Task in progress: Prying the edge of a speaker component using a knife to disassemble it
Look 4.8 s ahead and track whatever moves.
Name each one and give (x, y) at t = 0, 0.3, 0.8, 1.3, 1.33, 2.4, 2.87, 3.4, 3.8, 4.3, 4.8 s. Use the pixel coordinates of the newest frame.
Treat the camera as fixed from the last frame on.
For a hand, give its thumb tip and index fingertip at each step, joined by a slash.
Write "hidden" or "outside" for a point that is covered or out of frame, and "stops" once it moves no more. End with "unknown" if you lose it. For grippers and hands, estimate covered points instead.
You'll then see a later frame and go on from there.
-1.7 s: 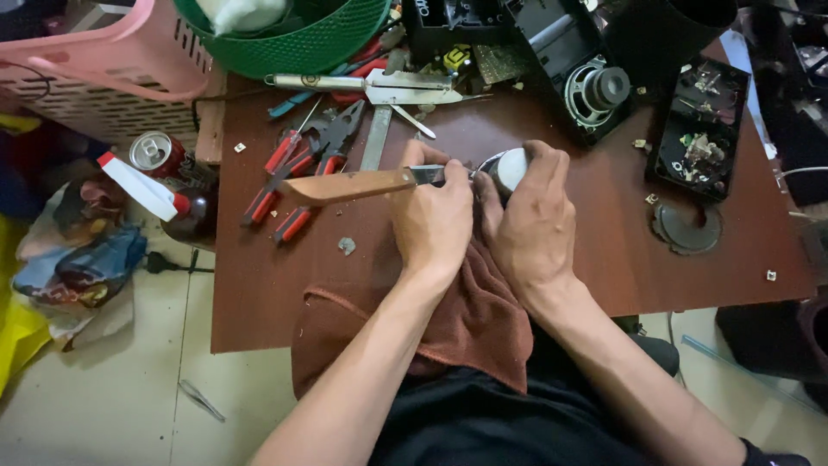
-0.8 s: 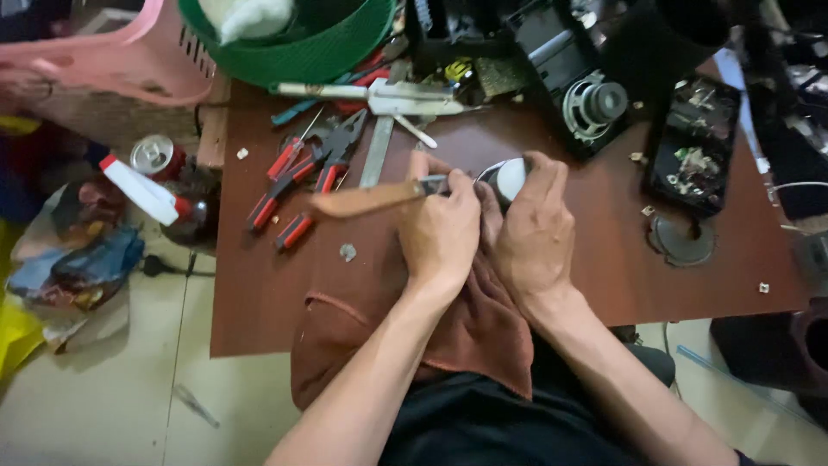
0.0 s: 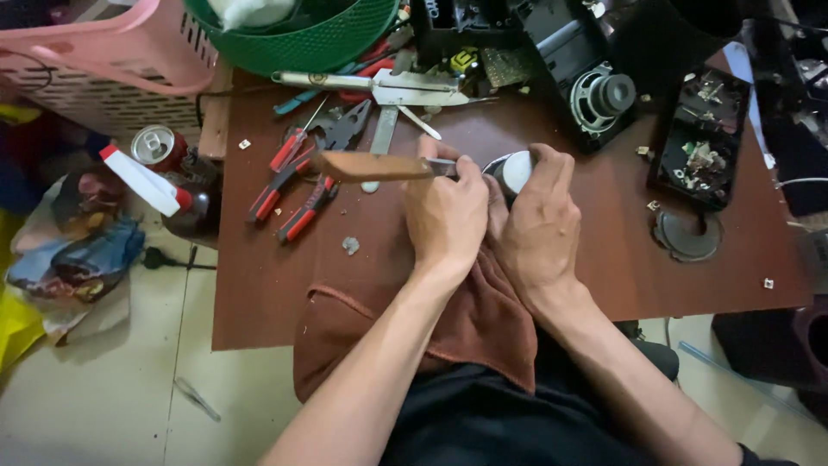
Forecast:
wooden-handled knife: (395, 167) (385, 183) (394, 169) (396, 165) (396, 165) (388, 176) (397, 163) (394, 158) (368, 163) (361, 178) (363, 180)
small round speaker driver: (511, 175) (510, 176) (509, 175) (510, 175) (511, 175) (509, 175) (513, 172) (510, 175) (514, 176) (532, 180) (530, 182)
left hand: (457, 162)/(454, 159) (450, 167)/(446, 165) (457, 159)/(453, 158) (458, 160)/(454, 158) (460, 161)/(457, 159) (454, 165)/(448, 163) (459, 161)/(454, 158) (456, 159)/(450, 158) (465, 158)/(455, 150) (468, 160)/(470, 157) (486, 175)/(482, 160)
right hand: (487, 183)/(532, 148) (489, 179)/(532, 151) (488, 181)/(532, 151) (488, 182)/(533, 152) (487, 182)/(533, 151) (486, 180)/(532, 151) (488, 181)/(531, 149) (488, 182)/(530, 150) (495, 185)/(532, 142) (526, 176)/(539, 143) (518, 177)/(538, 144)

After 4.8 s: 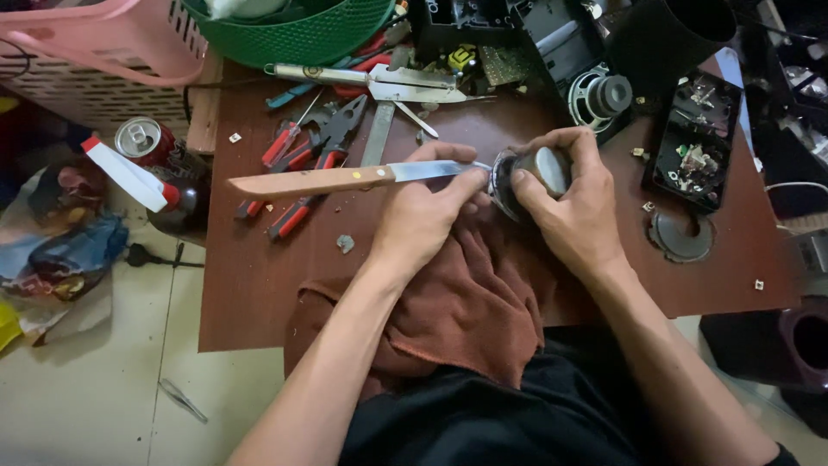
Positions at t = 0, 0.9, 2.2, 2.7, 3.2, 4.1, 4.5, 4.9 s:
wooden-handled knife: (360, 177) (368, 147) (394, 189) (395, 188) (393, 178) (397, 186) (395, 183) (395, 190)
left hand: (486, 174)/(481, 159) (470, 193)/(482, 179) (469, 204)/(479, 203) (474, 203)/(482, 201) stops
right hand: (517, 177)/(538, 143) (492, 197)/(498, 160) (495, 196)/(504, 162) stops

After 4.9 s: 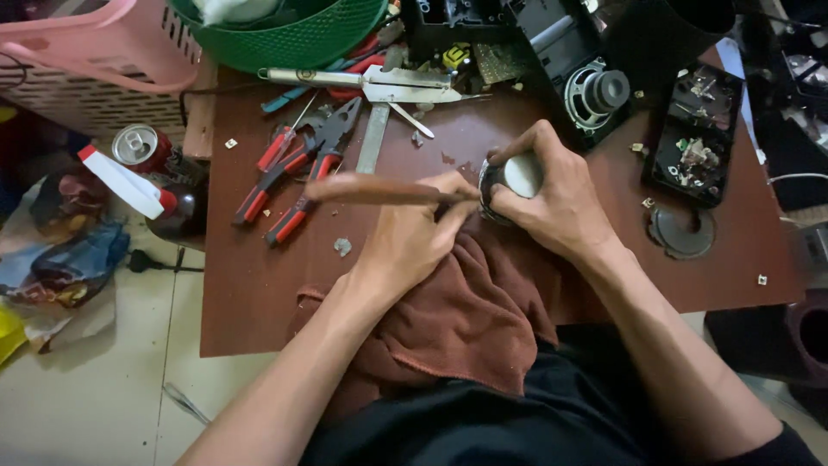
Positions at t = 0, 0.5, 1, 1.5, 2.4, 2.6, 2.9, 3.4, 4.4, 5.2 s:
wooden-handled knife: (391, 193) (394, 198) (482, 281) (421, 257) (356, 144) (358, 149) (358, 147) (354, 168) (360, 178) (358, 176)
small round speaker driver: (512, 183) (511, 182) (514, 178) (515, 176) (513, 160) stops
left hand: (473, 205)/(477, 202) (471, 204)/(476, 203) (458, 205)/(486, 196) (457, 149)/(461, 145) (458, 177)/(464, 181) (464, 185)/(473, 188) (459, 188)/(470, 189) (458, 187)/(465, 189) (471, 185)/(474, 192) (467, 186)/(469, 189)
right hand: (493, 192)/(502, 157) (493, 193)/(503, 157) (492, 191)/(505, 155) (496, 198)/(531, 145) (497, 175)/(524, 126) stops

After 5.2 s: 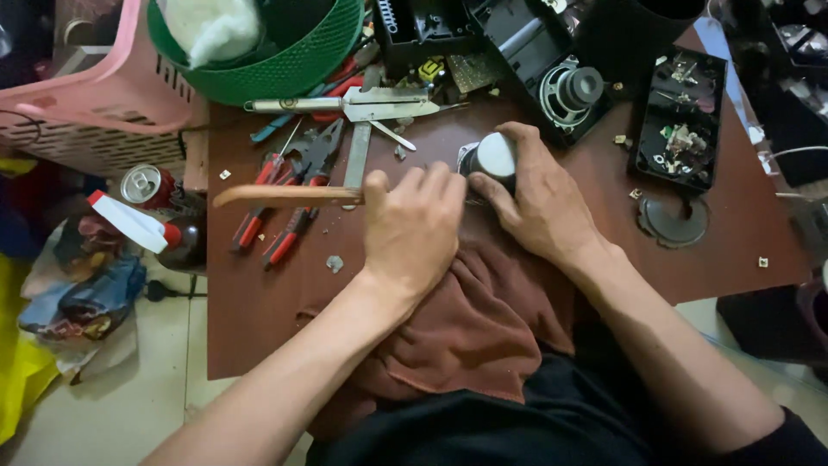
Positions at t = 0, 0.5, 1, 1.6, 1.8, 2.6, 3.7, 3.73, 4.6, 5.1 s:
wooden-handled knife: (339, 195) (342, 190) (339, 199) (344, 186) (340, 190) (339, 198) (341, 180) (342, 176) (340, 191) (340, 183)

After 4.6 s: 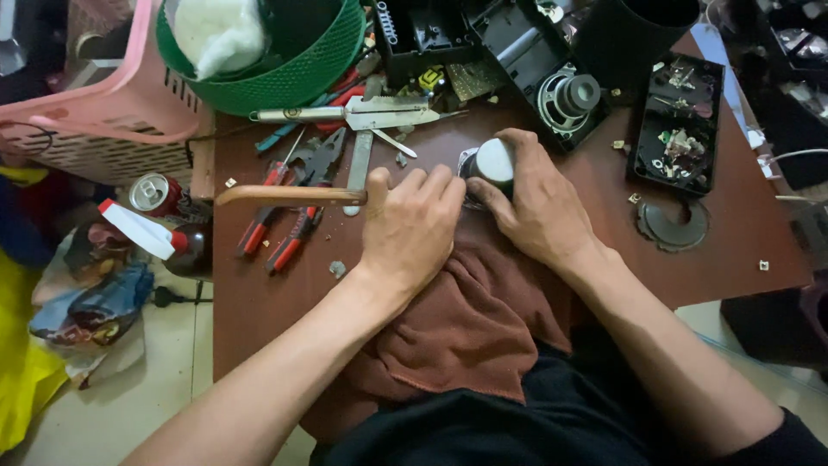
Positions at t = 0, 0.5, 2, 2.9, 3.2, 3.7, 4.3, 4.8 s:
wooden-handled knife: (342, 197) (342, 189) (331, 211) (334, 155) (333, 155) (341, 180) (451, 195) (453, 312)
small round speaker driver: (489, 167) (488, 166) (509, 172) (508, 180) (505, 179) (505, 174) (508, 176) (525, 167)
left hand: (444, 200)/(450, 201) (443, 196)/(450, 196) (439, 189)/(445, 182) (453, 166)/(455, 173) (450, 172)/(456, 178) (455, 191)/(461, 192) (436, 195)/(455, 175) (444, 221)/(456, 187)
right hand: (472, 183)/(498, 138) (472, 182)/(498, 137) (500, 175)/(531, 139) (493, 182)/(497, 138) (489, 184)/(495, 149) (484, 177)/(498, 150) (485, 188)/(511, 146) (492, 172)/(550, 129)

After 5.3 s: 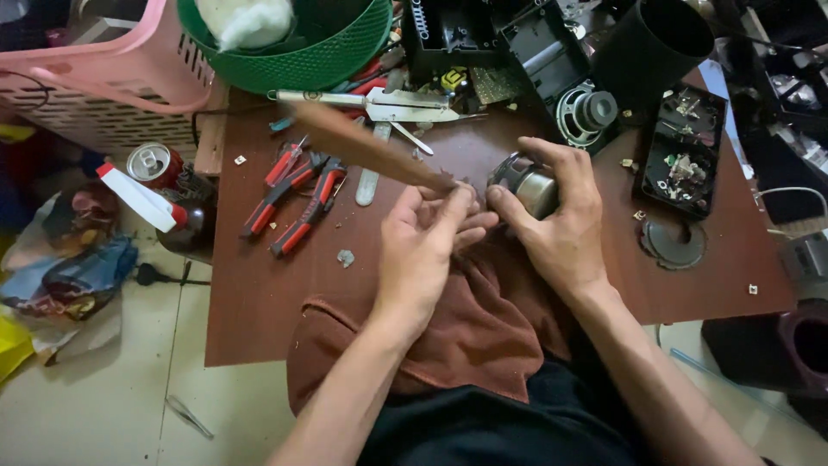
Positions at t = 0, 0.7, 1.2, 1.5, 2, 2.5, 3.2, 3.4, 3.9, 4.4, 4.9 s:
wooden-handled knife: (382, 157) (391, 265) (401, 254) (393, 243) (409, 237) (366, 165) (384, 203) (392, 214) (363, 185) (358, 150) (366, 135)
small round speaker driver: (524, 186) (520, 183) (527, 182) (531, 180) (530, 179) (534, 178) (538, 174) (537, 173) (528, 179) (534, 174) (537, 175)
left hand: (468, 189)/(462, 187) (469, 186)/(469, 174) (495, 178)/(494, 177) (489, 176)/(490, 176) (501, 158)/(503, 162) (497, 165)/(492, 157) (504, 163)/(509, 160) (512, 155)/(514, 151) (488, 159)/(488, 152) (495, 153)/(495, 150) (501, 149)/(501, 145)
right hand: (490, 193)/(524, 136) (481, 196)/(519, 137) (491, 191)/(526, 136) (490, 189)/(529, 134) (487, 187)/(526, 134) (489, 188)/(530, 133) (494, 180)/(534, 126) (496, 182)/(538, 126) (484, 190)/(525, 132) (490, 186)/(529, 130) (493, 183)/(533, 130)

